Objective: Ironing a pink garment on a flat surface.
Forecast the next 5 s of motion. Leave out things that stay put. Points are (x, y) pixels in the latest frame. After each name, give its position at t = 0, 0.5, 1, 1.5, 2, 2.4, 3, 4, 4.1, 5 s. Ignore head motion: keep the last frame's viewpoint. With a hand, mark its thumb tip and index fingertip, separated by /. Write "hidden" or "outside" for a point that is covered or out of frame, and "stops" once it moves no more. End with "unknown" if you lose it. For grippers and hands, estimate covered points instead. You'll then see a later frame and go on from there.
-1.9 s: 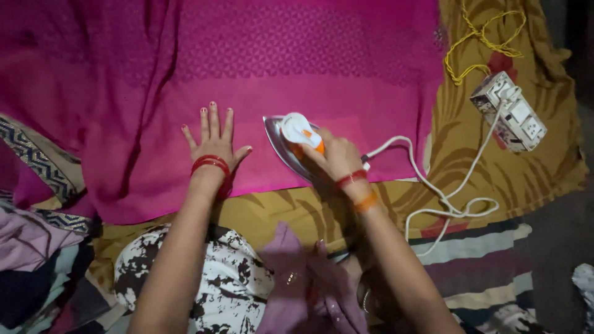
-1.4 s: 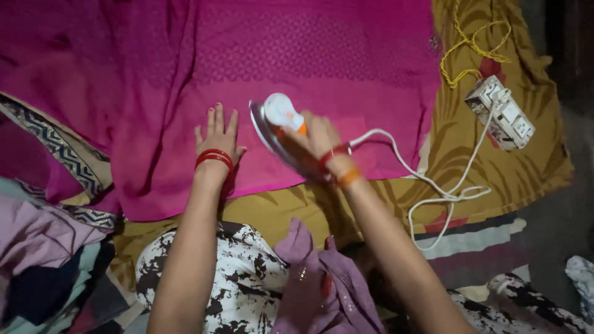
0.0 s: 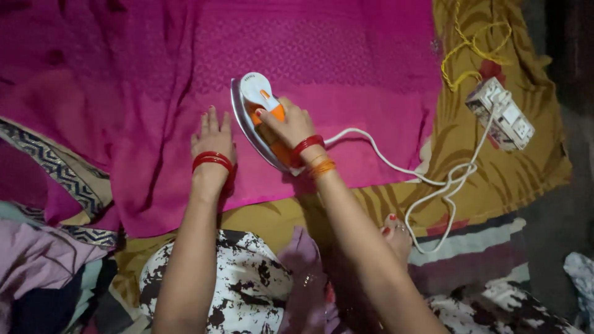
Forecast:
orange and white electric iron: (265, 122) (293, 158) (315, 139) (351, 130) (383, 161) (409, 123) (391, 128) (354, 90) (352, 91) (312, 53)
pink patterned garment: (249, 91) (249, 91) (249, 91) (249, 91) (249, 91) (249, 91) (249, 91) (235, 100) (232, 92) (232, 92)
left hand: (232, 142)/(224, 112) (253, 141)/(257, 109) (265, 143)/(257, 111) (279, 158)/(262, 110) (279, 160)/(260, 113) (279, 163)/(261, 115) (316, 190)/(317, 168) (314, 195)/(310, 183) (300, 169)/(297, 155) (262, 142)/(243, 94)
right hand: (261, 112)/(277, 108) (293, 155)/(305, 146) (317, 127)/(326, 129) (359, 117)/(366, 120) (390, 151)/(393, 152) (417, 106)/(428, 110) (396, 117)/(405, 115) (357, 80)/(368, 75) (355, 86)/(364, 79) (312, 40)/(322, 31)

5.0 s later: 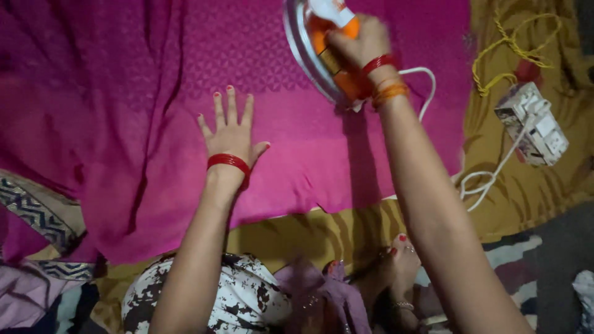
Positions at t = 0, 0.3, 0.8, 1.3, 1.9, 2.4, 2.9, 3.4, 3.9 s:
orange and white electric iron: (329, 50) (303, 103) (291, 15) (273, 74) (278, 39) (309, 4) (343, 56) (373, 12) (373, 60)
left hand: (270, 147)/(251, 95) (260, 141)/(234, 92) (265, 131)/(240, 84) (262, 131)/(224, 87) (257, 134)/(226, 90) (261, 127)/(230, 86) (255, 126)/(228, 85) stops
right hand: (330, 35)/(341, 25) (307, 101)/(319, 84) outside (276, 71)/(292, 59) (275, 15)/(285, 24) outside (353, 36)/(362, 37) outside (384, 36)/(388, 39)

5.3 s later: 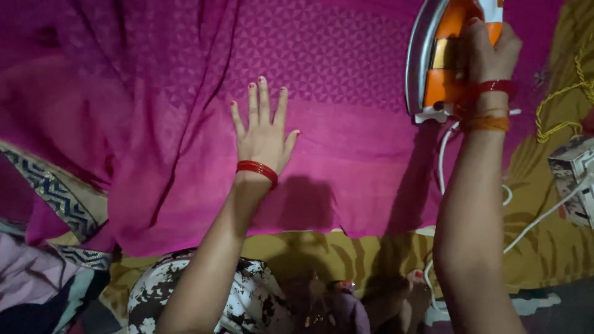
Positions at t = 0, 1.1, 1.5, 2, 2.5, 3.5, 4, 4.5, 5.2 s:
orange and white electric iron: (449, 52) (476, 99) (500, 123) (516, 110) (524, 77) (526, 28) (458, 115) (481, 24) (410, 89)
left hand: (296, 130)/(280, 86) (295, 130)/(282, 89) (297, 127)/(284, 87) (300, 129)/(287, 91) (306, 125)/(294, 87) (307, 121)/(298, 81) (303, 127)/(296, 87) (313, 119)/(305, 78) (310, 120)/(304, 80)
right hand: (476, 20)/(472, 30) (498, 78)/(495, 83) (526, 111)/(534, 113) (542, 92)/(538, 100) (556, 64)/(565, 53) (553, 7)/outside (476, 102)/(497, 98) (504, 2)/outside (424, 77)/(445, 69)

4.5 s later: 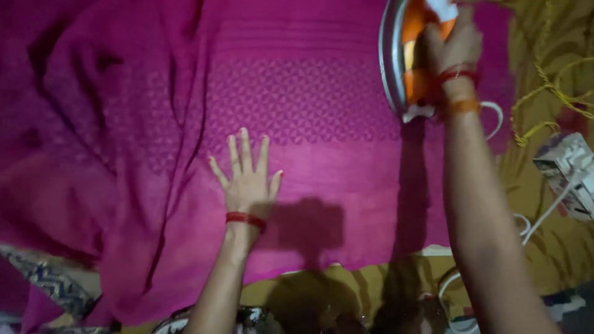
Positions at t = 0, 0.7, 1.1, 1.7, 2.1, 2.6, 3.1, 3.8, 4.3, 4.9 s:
orange and white electric iron: (416, 52) (362, 126) (353, 53) (330, 106) (317, 98) (293, 150) (305, 182) (294, 177) (286, 118) (282, 146)
left hand: (280, 172)/(262, 136) (276, 175)/(260, 139) (281, 172)/(266, 134) (279, 167)/(266, 130) (275, 171)/(265, 133) (272, 196)/(257, 160) (266, 207)/(254, 166) (263, 202)/(253, 160) (269, 195)/(254, 152) (266, 185)/(237, 140)
right hand: (429, 30)/(450, 16) (371, 113)/(389, 102) (360, 29)/(383, 16) (338, 98)/(356, 84) (324, 89)/(341, 76) (300, 145)/(314, 130) (312, 181)/(327, 168) (301, 175)/(316, 160) (290, 113)/(306, 96) (291, 147)/(308, 129)

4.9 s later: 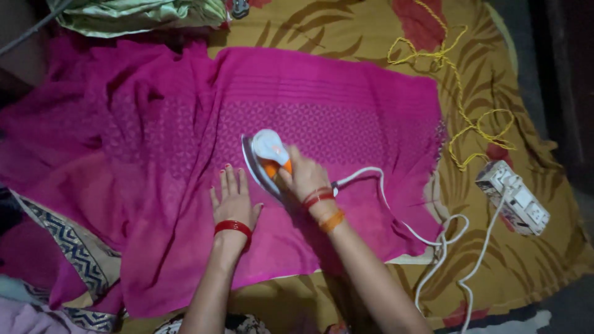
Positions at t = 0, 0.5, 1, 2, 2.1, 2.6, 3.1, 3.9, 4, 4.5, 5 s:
orange and white electric iron: (273, 169) (281, 147) (291, 132) (380, 141) (380, 140) (364, 198) (358, 190) (336, 224) (334, 228) (314, 241) (295, 230)
pink patterned garment: (243, 160) (243, 160) (243, 160) (243, 160) (243, 160) (243, 160) (243, 167) (226, 159) (226, 158) (219, 171) (219, 171)
left hand: (261, 205)/(238, 168) (261, 203)/(242, 167) (276, 201)/(264, 165) (274, 196)/(263, 160) (274, 197)/(263, 163) (271, 212)/(261, 183) (309, 274)/(312, 261) (247, 267)/(244, 254) (237, 260)/(236, 255) (256, 265)/(248, 250) (233, 273)/(205, 225)
right hand: (280, 169)/(293, 156) (279, 140)/(289, 129) (292, 122)/(304, 115) (384, 128)/(394, 127) (383, 124)/(393, 124) (366, 186)/(377, 180) (359, 177)/(370, 172) (336, 211)/(348, 209) (332, 217)/(343, 212) (313, 232)/(325, 222) (305, 223)/(308, 207)

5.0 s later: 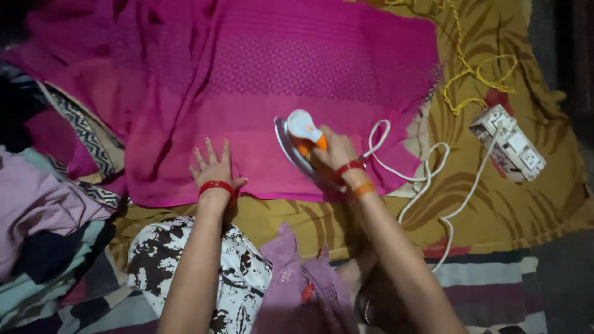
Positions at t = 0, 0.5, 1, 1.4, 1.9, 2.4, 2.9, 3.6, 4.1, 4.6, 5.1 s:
orange and white electric iron: (305, 150) (289, 141) (270, 153) (261, 171) (266, 160) (267, 181) (283, 154) (306, 183) (336, 152) stops
pink patterned garment: (241, 95) (241, 95) (241, 95) (241, 95) (241, 95) (241, 95) (241, 95) (241, 95) (241, 95) (241, 95) (263, 128)
left hand: (248, 182)/(226, 138) (225, 168)/(202, 146) (189, 169)/(185, 154) (215, 176)/(192, 166) (202, 167)/(197, 166) (212, 153)/(217, 148) (234, 166)/(233, 141) (312, 170)/(279, 142) (343, 145)/(336, 112) (340, 147)/(334, 117) (336, 148)/(332, 120)
right hand: (315, 144)/(320, 130) (288, 137)/(300, 129) (277, 154)/(283, 140) (268, 172)/(267, 155) (272, 163)/(267, 146) (275, 188)/(271, 173) (291, 151)/(295, 138) (367, 181)/(370, 167) (400, 212)/(401, 209) (425, 248)/(423, 250) (422, 225)/(429, 226)

